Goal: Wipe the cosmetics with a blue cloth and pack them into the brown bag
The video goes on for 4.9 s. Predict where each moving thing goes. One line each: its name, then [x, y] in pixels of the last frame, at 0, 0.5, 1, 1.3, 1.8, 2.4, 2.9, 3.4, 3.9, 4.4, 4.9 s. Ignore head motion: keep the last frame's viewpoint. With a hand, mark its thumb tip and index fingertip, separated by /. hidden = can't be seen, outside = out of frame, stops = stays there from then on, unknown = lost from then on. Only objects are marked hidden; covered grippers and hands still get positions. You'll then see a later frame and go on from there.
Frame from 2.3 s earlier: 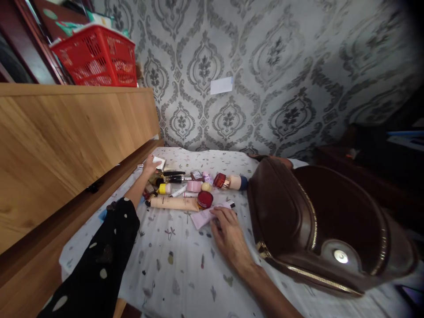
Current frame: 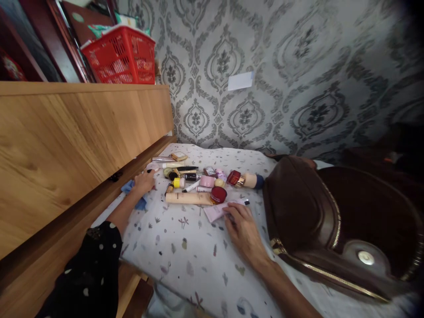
red jar with rose-gold lid: [236, 178] [236, 178] [236, 178] [236, 178] [236, 178] [236, 178] [236, 178] [233, 165] [251, 171] [258, 172] [253, 171]
left hand: [154, 178]/[155, 174] [181, 166]/[179, 158] [175, 160]/[173, 160] [181, 158]/[177, 156] unknown

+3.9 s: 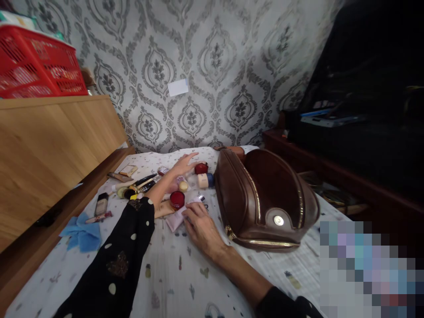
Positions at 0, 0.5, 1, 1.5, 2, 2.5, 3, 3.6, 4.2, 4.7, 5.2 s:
cream jar with blue lid: [205, 181] [205, 181] [205, 183] [194, 165] [180, 160] [180, 167] stops
red jar with gold lid: [177, 200] [177, 200] [177, 200] [177, 200] [177, 200] [177, 200] [177, 200] [171, 184] stops
long peach tube: [163, 209] [163, 209] [163, 209] [163, 209] [163, 209] [163, 209] [163, 209] [163, 209] [129, 220] [160, 195] [150, 206]
left hand: [195, 164]/[197, 155] [210, 170]/[205, 165] [204, 172]/[203, 170] [195, 172]/[195, 157] [181, 161]/[181, 153] [171, 166]/[173, 162] [165, 173]/[167, 166] [168, 178]/[171, 175] [170, 206]/[175, 195] [159, 193]/[162, 192] [143, 187]/[146, 178]
right hand: [187, 219]/[180, 218] [186, 218]/[180, 219] [187, 218]/[180, 217] [187, 218]/[180, 217] [187, 218]/[181, 217] [187, 218]/[180, 218] [187, 217]/[180, 217] [189, 216]/[183, 213] stops

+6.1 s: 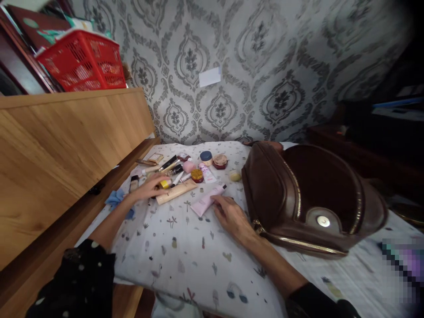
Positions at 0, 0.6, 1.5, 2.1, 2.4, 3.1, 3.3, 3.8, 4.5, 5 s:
pink tube: [207, 201] [207, 195] [204, 195] [204, 195] [204, 195] [204, 195] [204, 195] [204, 195] [211, 181] [204, 182]
long peach tube: [176, 192] [176, 192] [185, 189] [174, 194] [168, 195] [168, 195] [168, 195] [172, 188] [169, 192] [169, 192]
white bottle with yellow cap: [166, 184] [159, 179] stops
left hand: [165, 185]/[169, 177] [208, 183]/[213, 180] [183, 196]/[187, 185] [165, 194]/[172, 189] [156, 184]/[159, 176] [150, 174]/[153, 171] [154, 171]/[154, 170] [167, 192]/[171, 182] [208, 179]/[211, 173] [226, 166]/[225, 155]
right hand: [217, 207]/[209, 200] [210, 216]/[200, 208] [213, 212]/[205, 206] [208, 216]/[199, 209] [207, 216]/[200, 210] [207, 216]/[202, 212] [208, 215]/[202, 211] [207, 220]/[200, 205] [209, 214]/[203, 208] [207, 215]/[207, 212]

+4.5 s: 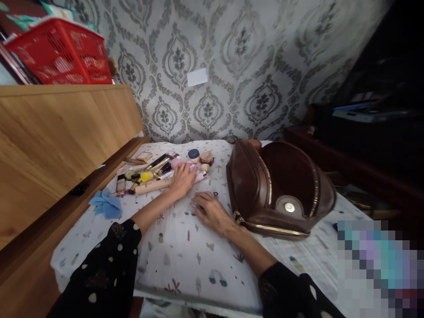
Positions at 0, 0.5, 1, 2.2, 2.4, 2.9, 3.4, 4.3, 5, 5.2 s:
red jar with rose-gold lid: [207, 158] [208, 159] [209, 159] [201, 186] [198, 194] stops
left hand: [195, 175]/[198, 169] [211, 162]/[211, 152] [213, 159]/[210, 152] [201, 186]/[201, 172] [193, 190]/[199, 185] [170, 176]/[174, 173] [161, 168]/[164, 167] [163, 163]/[163, 157] [200, 180]/[206, 176] [188, 169]/[192, 167]
right hand: [195, 208]/[189, 203] [193, 209]/[193, 207] [193, 209]/[194, 206] [201, 196]/[208, 175] [195, 202]/[196, 184] stops

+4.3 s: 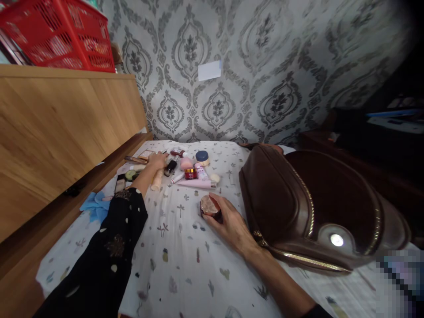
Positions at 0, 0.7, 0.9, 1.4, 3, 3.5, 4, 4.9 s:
blue cloth: [95, 206] [95, 206] [95, 206] [95, 206] [95, 206] [95, 206] [118, 200] [158, 189]
left hand: [166, 164]/[167, 157] [209, 187]/[216, 183] [194, 173]/[200, 171] [206, 173]/[210, 165] [125, 192]/[125, 183] [130, 155]/[128, 155] unknown

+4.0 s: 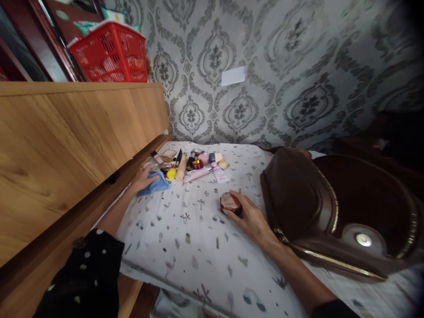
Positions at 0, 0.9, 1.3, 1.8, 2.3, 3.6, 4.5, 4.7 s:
blue cloth: [151, 190] [182, 184] [193, 178] [246, 203] [254, 216] [231, 203] stops
red jar with rose-gold lid: [231, 203] [230, 203] [231, 204] [239, 214] hidden [235, 205] [239, 210] [240, 210]
right hand: [226, 208]/[228, 193] [226, 208]/[227, 193] [225, 209]/[230, 189] [225, 212]/[228, 202] [225, 218]/[232, 205] [227, 212]/[231, 191] [227, 213]/[229, 198] [225, 212]/[228, 192]

